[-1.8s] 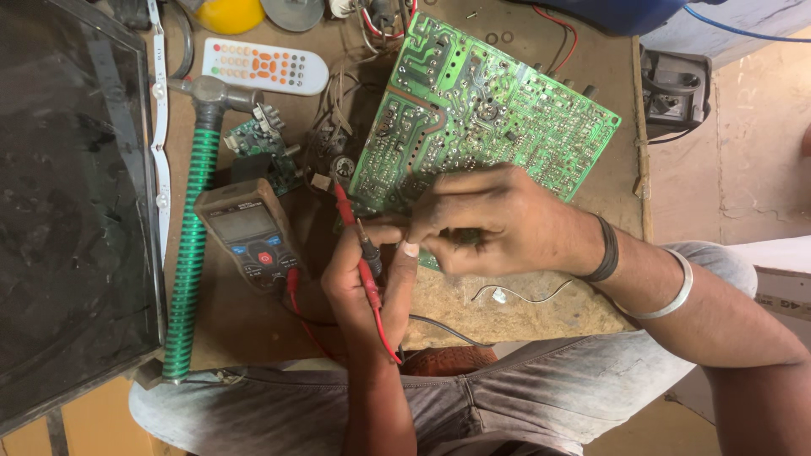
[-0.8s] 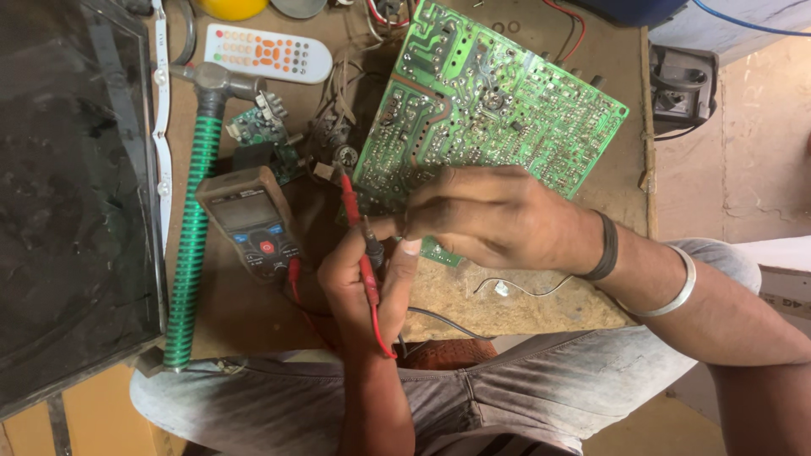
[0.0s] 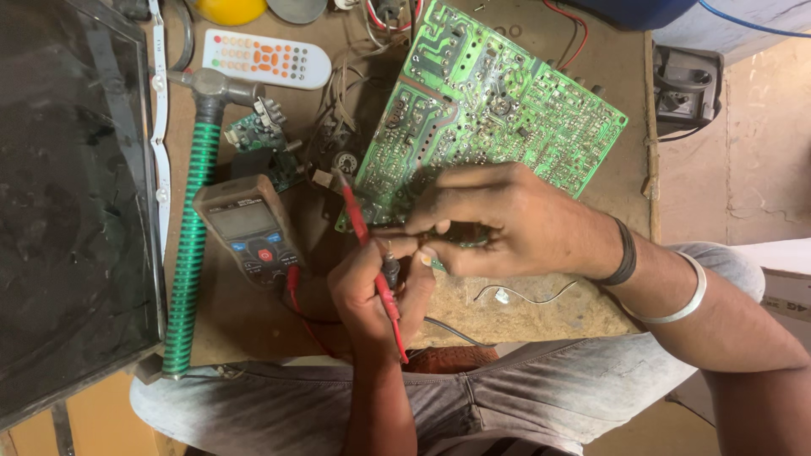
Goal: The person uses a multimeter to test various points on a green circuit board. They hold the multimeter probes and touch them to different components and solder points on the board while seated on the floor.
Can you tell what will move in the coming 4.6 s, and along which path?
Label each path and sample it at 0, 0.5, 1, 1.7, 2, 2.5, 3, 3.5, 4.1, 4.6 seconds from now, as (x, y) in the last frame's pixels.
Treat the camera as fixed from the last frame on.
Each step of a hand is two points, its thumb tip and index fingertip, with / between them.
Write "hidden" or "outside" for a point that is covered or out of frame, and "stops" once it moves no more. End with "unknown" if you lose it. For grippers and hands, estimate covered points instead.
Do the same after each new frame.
left hand: (424, 254)/(415, 252) (424, 236)/(416, 230) (423, 235)/(416, 230) (425, 235)/(417, 230) (425, 236)/(417, 229) (424, 237)/(416, 231) (426, 240)/(415, 233) (424, 238)/(414, 233) (421, 236)/(414, 233) (413, 234)/(407, 228)
right hand: (444, 243)/(418, 230) (503, 95)/(513, 95) (479, 120)/(489, 113) (473, 119)/(494, 109) (472, 123)/(492, 111) (473, 121)/(494, 114) (484, 120)/(494, 107) (473, 133)/(493, 126) (459, 157)/(478, 146) (430, 230)/(431, 220)

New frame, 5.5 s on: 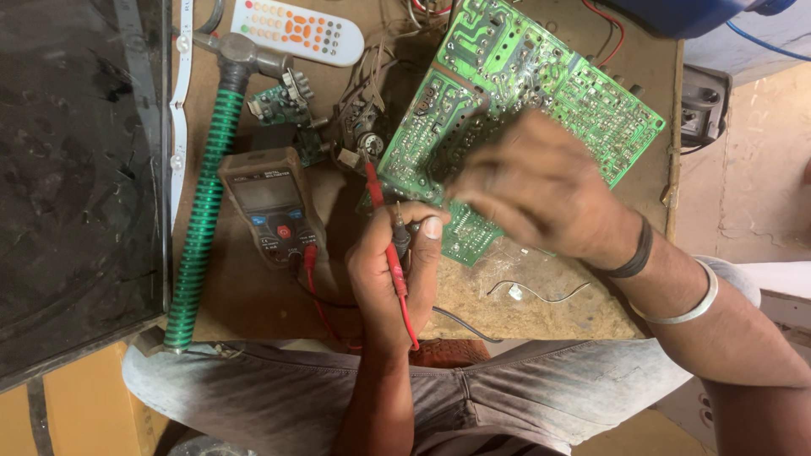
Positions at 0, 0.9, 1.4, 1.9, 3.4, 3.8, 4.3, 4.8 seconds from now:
red and black multimeter probes: (393, 247) (396, 244) (397, 244) (395, 244) (394, 244) (396, 245) (404, 243) (409, 247)
left hand: (434, 218)/(434, 215) (440, 219)/(437, 211) (439, 218)/(439, 212) (441, 215)/(438, 217) (431, 229)/(431, 220) (429, 226)/(432, 217) (438, 224)/(439, 221) (455, 229)/(442, 208)
right hand: (450, 197)/(453, 189) (578, 94)/(569, 73) (525, 145)/(518, 130) (520, 151)/(533, 148) (474, 241)/(463, 214) (466, 240)/(460, 224) (466, 227)/(462, 216) (493, 224)/(475, 213)

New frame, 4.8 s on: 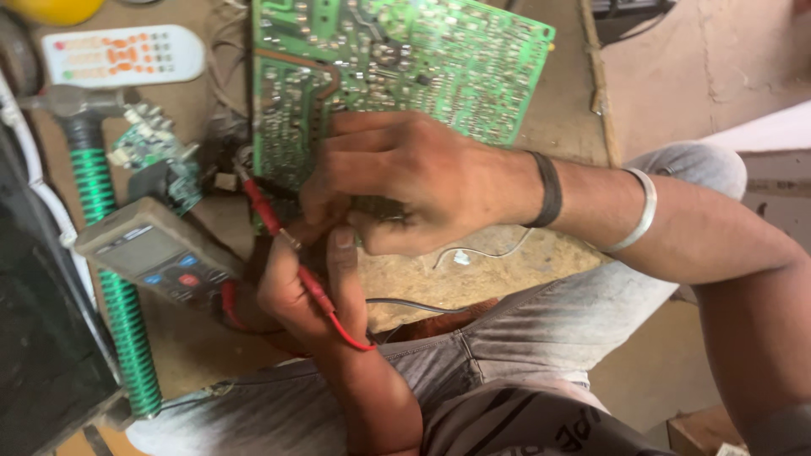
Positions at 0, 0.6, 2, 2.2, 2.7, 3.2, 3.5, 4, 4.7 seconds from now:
red and black multimeter probes: (302, 263) (296, 270) (291, 267) (293, 267) (296, 272) (294, 272) (293, 272) (298, 270) (283, 274)
left hand: (341, 229)/(328, 209) (337, 235)/(325, 209) (329, 229)/(325, 223) (331, 231)/(329, 222) (331, 235)/(331, 224) (326, 231)/(328, 223) (325, 231)/(326, 221) (332, 228)/(330, 220) (292, 249)/(324, 222)
right hand: (364, 218)/(331, 216) (349, 231)/(322, 224) (361, 117)/(335, 93) (340, 126)/(304, 111) (334, 121)/(313, 106) (323, 169)/(333, 158) (328, 167)/(336, 158) (372, 64)/(370, 61) (369, 52)/(375, 42)

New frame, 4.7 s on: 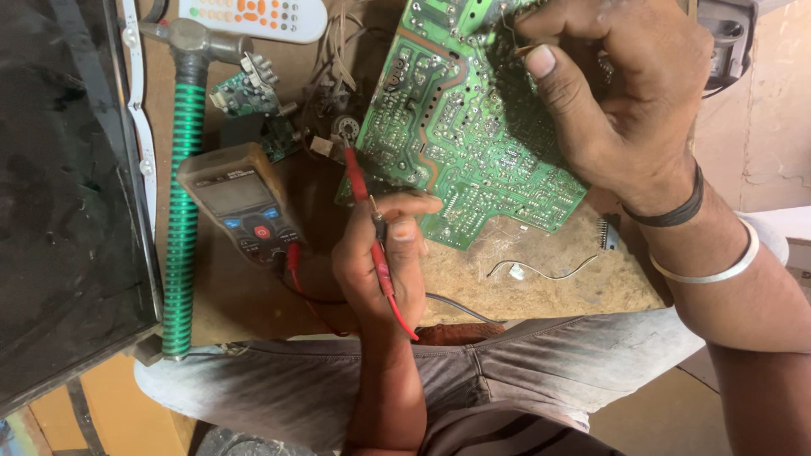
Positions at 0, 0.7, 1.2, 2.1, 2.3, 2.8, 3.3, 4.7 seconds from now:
tiny orange component with wire leads: (523, 49) hidden hidden hidden hidden (426, 194) (425, 195) (419, 197)
left hand: (401, 221)/(418, 203) (408, 216)/(425, 202) (406, 217)/(424, 202) (431, 205)/(416, 197) (428, 207)/(418, 200) (430, 209)/(414, 196) (423, 202)/(413, 195) (410, 204)/(407, 206)
right hand: (535, 51)/(543, 43) (523, 73)/(519, 72) (505, 87)/(495, 86) (454, 196)/(444, 195) (449, 200)/(438, 197) (439, 204)/(429, 185) (440, 204)/(434, 187) (436, 206)/(427, 187)

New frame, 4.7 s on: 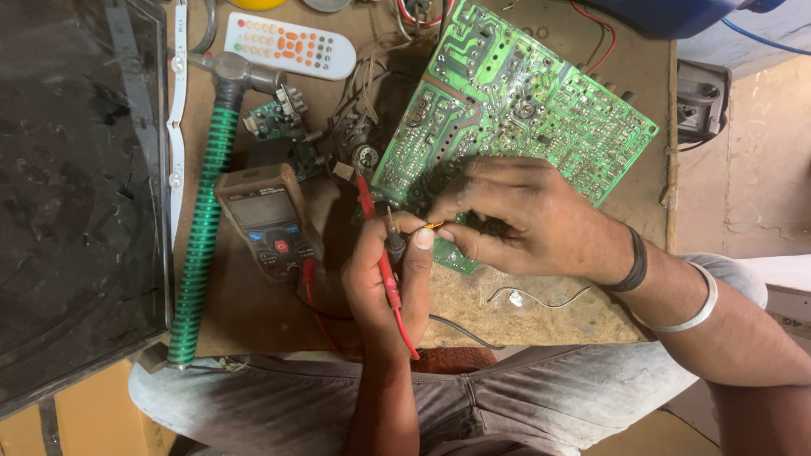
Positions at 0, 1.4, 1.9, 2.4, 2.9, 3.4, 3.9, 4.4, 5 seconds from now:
tiny orange component with wire leads: (433, 225) hidden hidden (449, 209) (678, 78) hidden hidden hidden hidden
left hand: (424, 232)/(421, 233) (442, 239)/(424, 234) (436, 236)/(420, 231) (435, 232)/(422, 224) (446, 240)/(424, 226) (442, 235)/(426, 221) (426, 235)/(418, 229) (425, 243)/(419, 236) (436, 245)/(426, 243)
right hand: (449, 235)/(443, 217) (460, 227)/(438, 229) (447, 235)/(435, 226) (458, 205)/(447, 207) (706, 69)/(695, 66) (569, 136)/(563, 131) (461, 232)/(443, 220) (454, 243)/(442, 236) (453, 243)/(446, 234)

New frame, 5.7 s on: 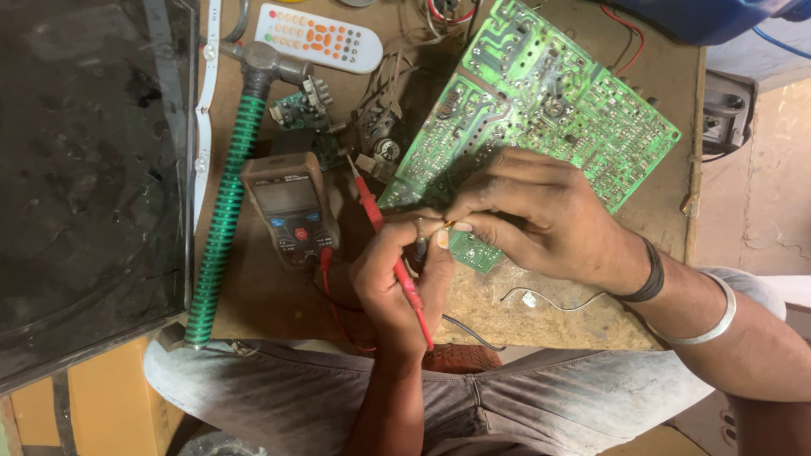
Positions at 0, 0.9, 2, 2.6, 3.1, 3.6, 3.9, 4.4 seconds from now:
right hand: (464, 227)/(463, 214) (459, 231)/(461, 215) (503, 190)/(502, 184) (568, 112)/(569, 109) (546, 112)/(559, 104) (552, 103)/(573, 89) (553, 96)/(586, 68) (554, 102)/(591, 86)

